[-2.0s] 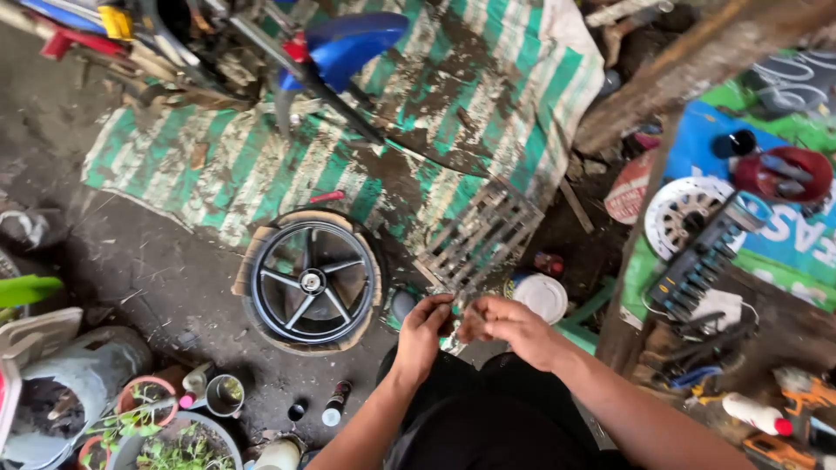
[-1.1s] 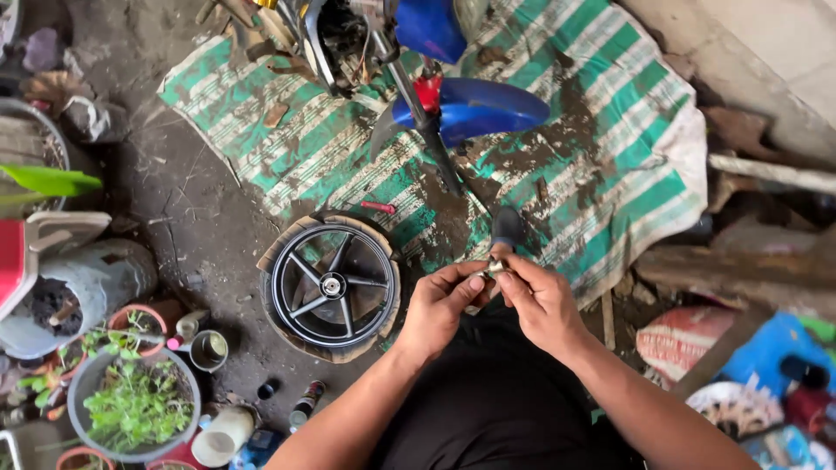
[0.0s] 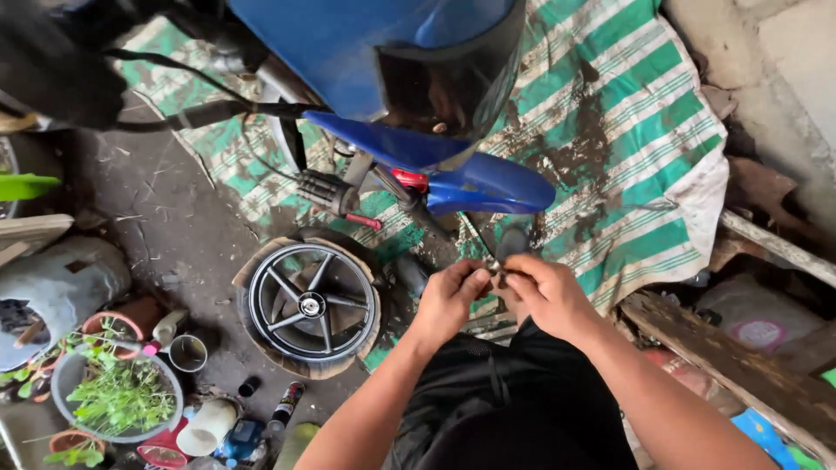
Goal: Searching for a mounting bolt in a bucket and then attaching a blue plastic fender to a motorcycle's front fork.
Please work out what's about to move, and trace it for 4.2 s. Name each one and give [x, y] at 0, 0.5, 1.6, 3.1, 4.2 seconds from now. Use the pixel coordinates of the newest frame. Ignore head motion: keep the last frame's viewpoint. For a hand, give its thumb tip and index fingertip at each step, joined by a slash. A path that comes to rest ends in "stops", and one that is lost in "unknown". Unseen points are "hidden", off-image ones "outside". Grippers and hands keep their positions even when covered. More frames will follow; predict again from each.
shiny metal socket: [495, 272] [487, 221] [485, 159] [435, 130] [445, 140]
left hand: [487, 272]/[493, 279] [489, 225]/[489, 217] [461, 229]/[453, 232] [451, 243]/[449, 236] [455, 244]/[452, 238]
right hand: [509, 278]/[499, 267] [498, 228]/[491, 220] [493, 160]/[490, 153] [441, 133]/[436, 119] [453, 134]/[469, 147]

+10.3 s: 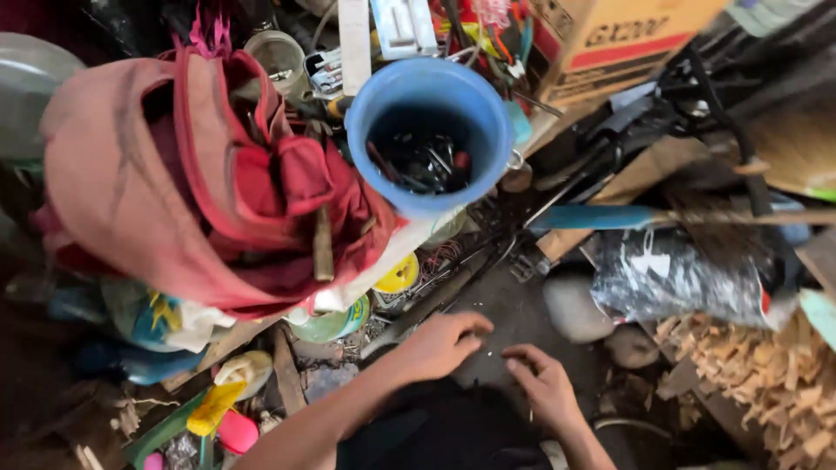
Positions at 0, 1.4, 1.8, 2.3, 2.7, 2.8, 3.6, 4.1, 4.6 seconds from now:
blue plastic bucket: [428, 136] [442, 176] [449, 189] [450, 187] [436, 185] [434, 186] [435, 180] stops
left hand: [480, 341]/[490, 328] [402, 151]/[406, 134] [422, 144]/[389, 126] [419, 135]/[415, 135] [413, 151]/[416, 157] [410, 153]/[415, 159] [451, 105]/[436, 89] [453, 110]/[451, 100] [435, 115]/[434, 100]
right hand: [509, 363]/[500, 358] [502, 112]/[508, 102] [503, 113]/[509, 103] [464, 79]/[469, 58] [448, 63]/[455, 53] [447, 63]/[455, 52] [455, 64]/[457, 56] stops

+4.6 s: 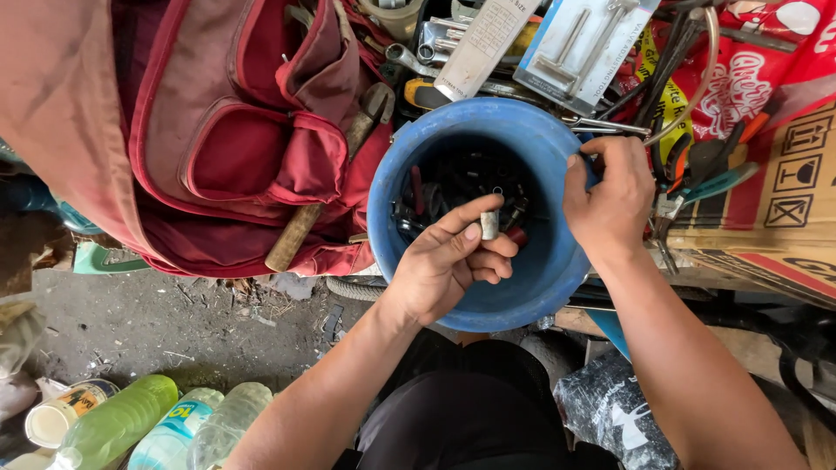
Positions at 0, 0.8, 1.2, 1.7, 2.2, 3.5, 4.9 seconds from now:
dull silver socket: [490, 223] [491, 241] [492, 245] [503, 256] [507, 267] [491, 283] [477, 314]
left hand: [475, 230]/[498, 202] [479, 251]/[502, 216] [481, 254]/[511, 220] [494, 274]/[515, 232] [501, 295]/[514, 244] [506, 302]/[497, 266] [468, 342]/[478, 290]
right hand: [583, 158]/[587, 153] [584, 156]/[589, 150] [582, 158]/[589, 150] [583, 157]/[590, 150] [584, 155]/[590, 149] [582, 156]/[594, 148] [491, 326]/[475, 327]

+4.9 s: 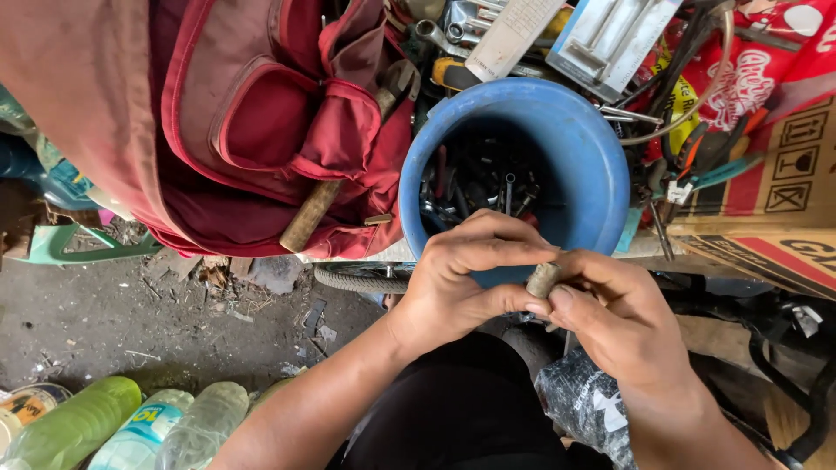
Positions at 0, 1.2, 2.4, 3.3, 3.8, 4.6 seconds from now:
blue plastic bucket: [515, 183] [515, 183] [547, 155] [562, 159] [540, 176] [557, 183]
narrow white tool package: [513, 37] [513, 37] [581, 15] outside outside outside
dull silver socket: [543, 279] hidden [570, 176] [578, 169] [569, 172] [576, 168]
thin metal wrench handle: [568, 342] hidden hidden hidden hidden [676, 201]
left hand: [540, 306]/[549, 255] [527, 261]/[523, 266] [570, 74]/outside outside outside outside
right hand: [557, 291]/[534, 295] [520, 283]/[526, 233] [567, 172]/[574, 169] [574, 170]/[583, 165] [565, 174]/[577, 166] [576, 167]/[587, 166]

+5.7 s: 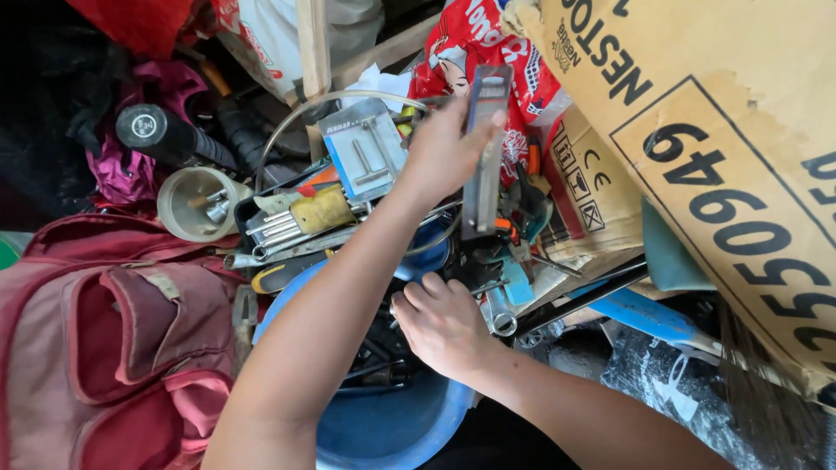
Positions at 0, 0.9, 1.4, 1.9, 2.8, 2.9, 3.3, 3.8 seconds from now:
blue plastic bucket: [372, 372] [371, 364] [360, 366] [360, 362] [362, 360] [355, 361] [374, 391] [325, 394]
narrow white tool package: [486, 150] [475, 182] stops
blue blister pack of metal tools: [366, 150] [338, 137] [484, 181] [492, 183] stops
dull silver socket: hidden [391, 308] [391, 308] [391, 307] [394, 303] [392, 303] [369, 332] hidden
thin metal wrench handle: [486, 287] [488, 284] [487, 285] [489, 284] [487, 278] [477, 278] [438, 275] [366, 257]
loop of clear hose: [353, 94] [403, 110] [344, 79] [371, 68] stops
left hand: [501, 118]/[492, 119] [312, 145]/[291, 127] [446, 190]/[427, 149] [343, 254]/[355, 172] [303, 262]/[257, 208] [293, 306]/[261, 255] [301, 402]/[282, 368] [251, 393]/[239, 365]
right hand: [397, 309]/[400, 303] [391, 310]/[399, 300] [394, 303]/[406, 309] [390, 309]/[399, 302] [395, 310]/[394, 298] [396, 308]/[393, 295] [367, 332]/[371, 323] [393, 258]/[385, 252]

